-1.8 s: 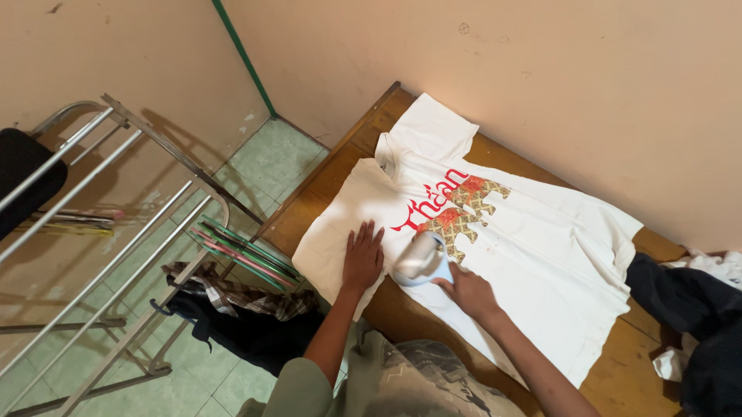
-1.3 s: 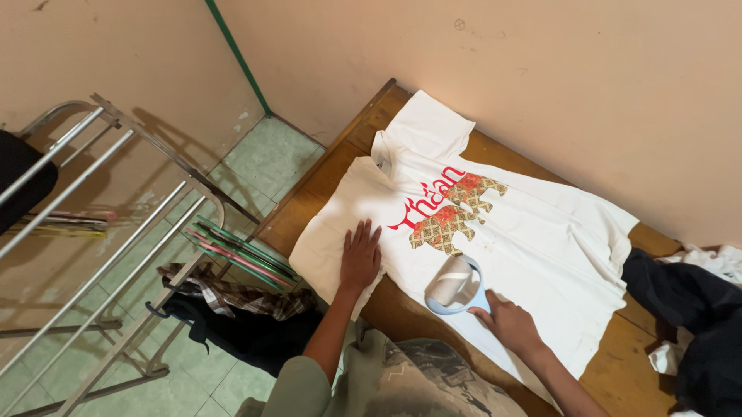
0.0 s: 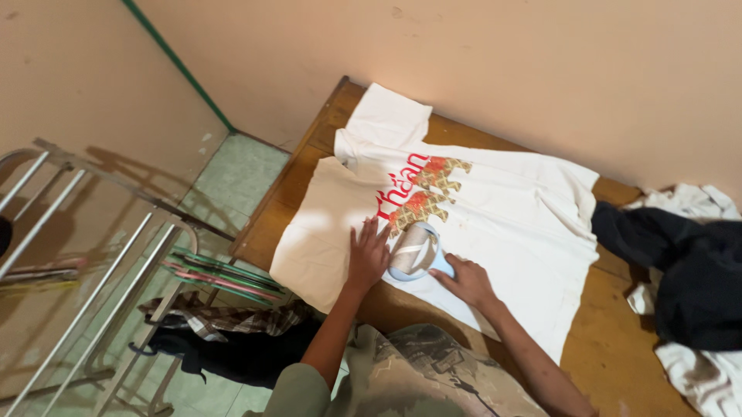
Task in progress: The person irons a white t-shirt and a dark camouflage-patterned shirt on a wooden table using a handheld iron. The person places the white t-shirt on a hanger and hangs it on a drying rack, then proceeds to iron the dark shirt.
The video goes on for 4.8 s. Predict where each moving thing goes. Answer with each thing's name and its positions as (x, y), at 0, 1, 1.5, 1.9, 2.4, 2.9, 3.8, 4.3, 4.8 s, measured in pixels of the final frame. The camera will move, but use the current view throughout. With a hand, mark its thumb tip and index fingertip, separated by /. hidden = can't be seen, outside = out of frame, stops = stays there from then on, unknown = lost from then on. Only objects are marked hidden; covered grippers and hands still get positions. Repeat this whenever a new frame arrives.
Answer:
light blue lint roller: (421, 256) (469, 276) (467, 280) (517, 306) (445, 272) (495, 298) (445, 273) (502, 304) (440, 272)
left hand: (386, 247)/(388, 224) (411, 253)/(413, 229) stops
right hand: (432, 271)/(443, 261) (483, 283)/(486, 281) (484, 288)/(485, 283) (539, 314)/(543, 318) (458, 277)/(466, 283) (512, 304)/(518, 310) (458, 278)/(472, 295) (513, 307)/(534, 329) (449, 274)/(465, 289)

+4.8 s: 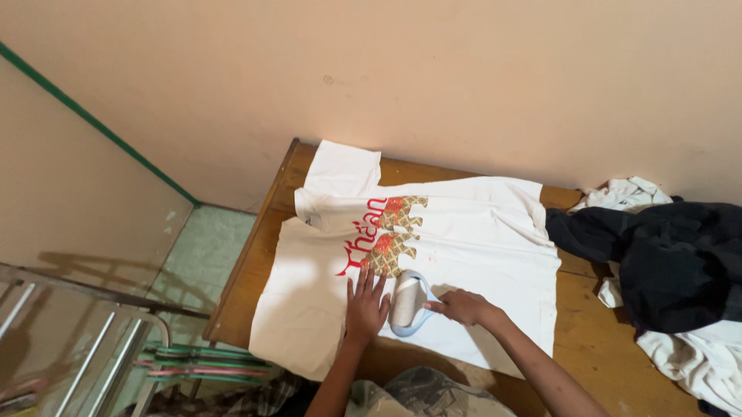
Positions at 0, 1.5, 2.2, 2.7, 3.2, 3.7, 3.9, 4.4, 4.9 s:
light blue lint roller: (417, 303) (471, 321) (414, 305) (489, 324) (487, 328) (493, 328) (523, 342) (469, 316) (537, 342)
left hand: (388, 295)/(383, 271) (387, 297)/(383, 274) (387, 299)/(384, 276) (425, 302)/(422, 278) (441, 313)/(439, 285) (433, 315)/(428, 285) (442, 325)/(439, 298) (435, 317)/(434, 288) (430, 316)/(428, 287)
right hand: (426, 304)/(446, 315) (483, 322)/(511, 339) (425, 309)/(445, 325) (507, 330)/(514, 343) (503, 333)/(515, 347) (509, 335)/(522, 349) (537, 347)/(562, 368) (481, 321)/(505, 341) (550, 346)/(570, 364)

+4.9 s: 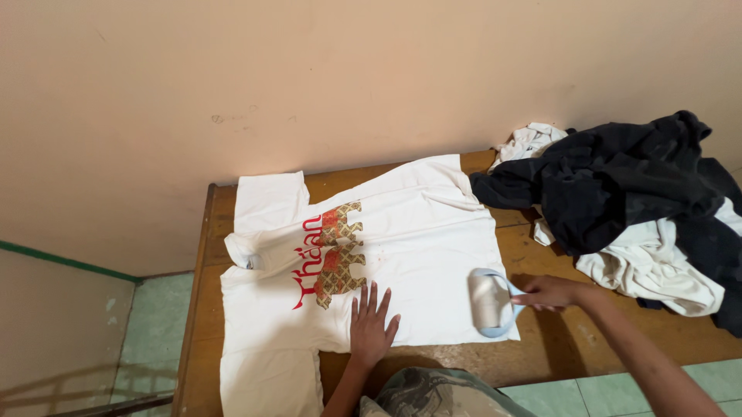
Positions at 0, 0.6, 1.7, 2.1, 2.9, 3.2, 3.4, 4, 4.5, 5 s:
light blue lint roller: (499, 301) (438, 303) (436, 303) (502, 302) (433, 303) (473, 292) (513, 286) (563, 298) (556, 299) (556, 299)
left hand: (397, 317)/(386, 289) (410, 324)/(404, 296) (405, 322)/(400, 295) (405, 321)/(398, 296) (405, 321)/(401, 294) (438, 310)/(442, 282) (465, 314)/(473, 286) (485, 351)/(501, 328) (338, 306)/(323, 286) (275, 344)/(253, 329)
right hand: (509, 301)/(532, 310) (450, 305)/(478, 312) (451, 305)/(474, 312) (517, 302)/(542, 307) (450, 306)/(467, 317) (493, 305)/(496, 313) (531, 304)/(533, 318) (561, 317)/(567, 331) (533, 306)/(577, 297) (347, 329)/(344, 300)

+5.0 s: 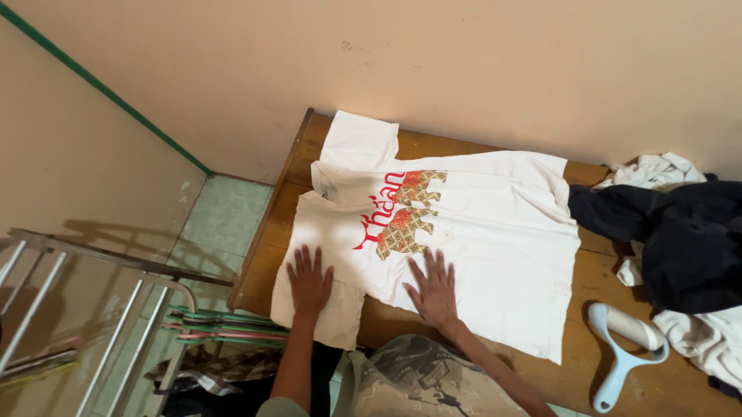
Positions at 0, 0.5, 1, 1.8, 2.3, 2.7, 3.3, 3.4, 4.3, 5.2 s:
light blue lint roller: (624, 345) (624, 345) (624, 345) (624, 345) (643, 338) (525, 240) (426, 250) (435, 252) (380, 234) (370, 230)
white t-shirt with elephant print: (435, 229) (445, 218) (458, 211) (468, 190) stops
left hand: (331, 268)/(316, 248) (365, 240)/(352, 219) (397, 225)/(384, 213) (505, 320)/(524, 297) (507, 329)/(525, 308) (398, 251)/(391, 225) (361, 263)/(346, 242) (360, 264)/(346, 243) (356, 267)/(338, 246) (351, 271)/(336, 247)
right hand: (405, 283)/(410, 256) (441, 261)/(449, 237) (473, 249)/(482, 226) (581, 317)/(619, 312) (633, 354)/(675, 360) (533, 267)/(551, 245) (442, 262)/(437, 240) (449, 266)/(445, 242) (393, 245)/(388, 225) (382, 242)/(376, 221)

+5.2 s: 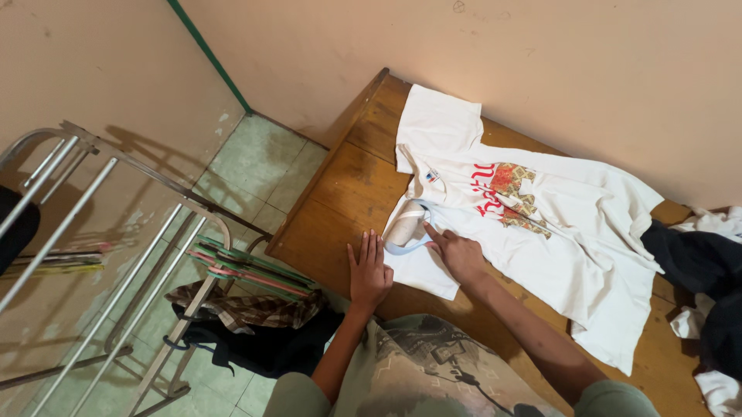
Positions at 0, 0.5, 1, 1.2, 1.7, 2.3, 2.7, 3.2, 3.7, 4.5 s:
light blue lint roller: (413, 229) (480, 271) (410, 232) (421, 238) (460, 259) (434, 244) (472, 265) (411, 236) (454, 246) (675, 408)
left hand: (385, 266)/(377, 238) (385, 265)/(378, 238) (383, 265)/(377, 237) (384, 264)/(377, 239) (385, 265)/(379, 239) (374, 264)/(380, 242) (375, 264)/(381, 242) (373, 263)/(378, 240) (414, 265)/(417, 239) (559, 364)/(595, 358)
right hand: (427, 247)/(426, 223) (498, 292)/(492, 265) (425, 248)/(422, 224) (438, 255)/(434, 231) (479, 279)/(474, 253) (452, 262)/(447, 239) (492, 286)/(486, 258) (427, 252)/(423, 229) (468, 272)/(471, 248) outside

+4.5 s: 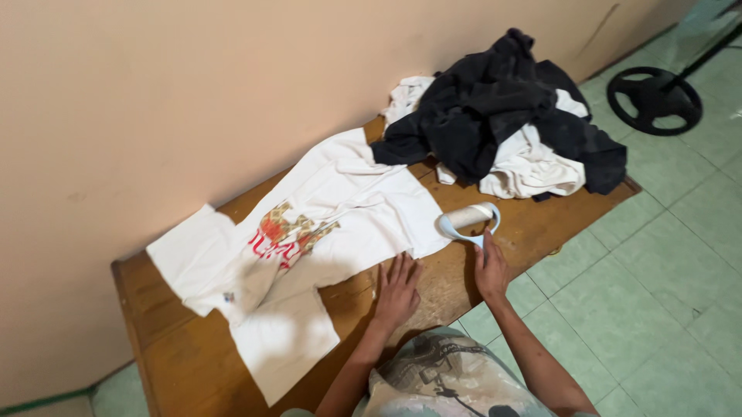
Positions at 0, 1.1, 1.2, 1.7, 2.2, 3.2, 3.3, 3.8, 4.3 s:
light blue lint roller: (472, 227) (486, 234) (486, 234) (486, 234) hidden hidden hidden hidden hidden
left hand: (415, 289)/(420, 260) (380, 298)/(372, 273) (362, 307)/(349, 283) (295, 405)/(268, 400) outside outside outside outside outside
right hand: (478, 246)/(487, 228) (454, 245)/(460, 226) (427, 247)/(425, 226) (298, 325)/(278, 321) outside outside outside outside outside

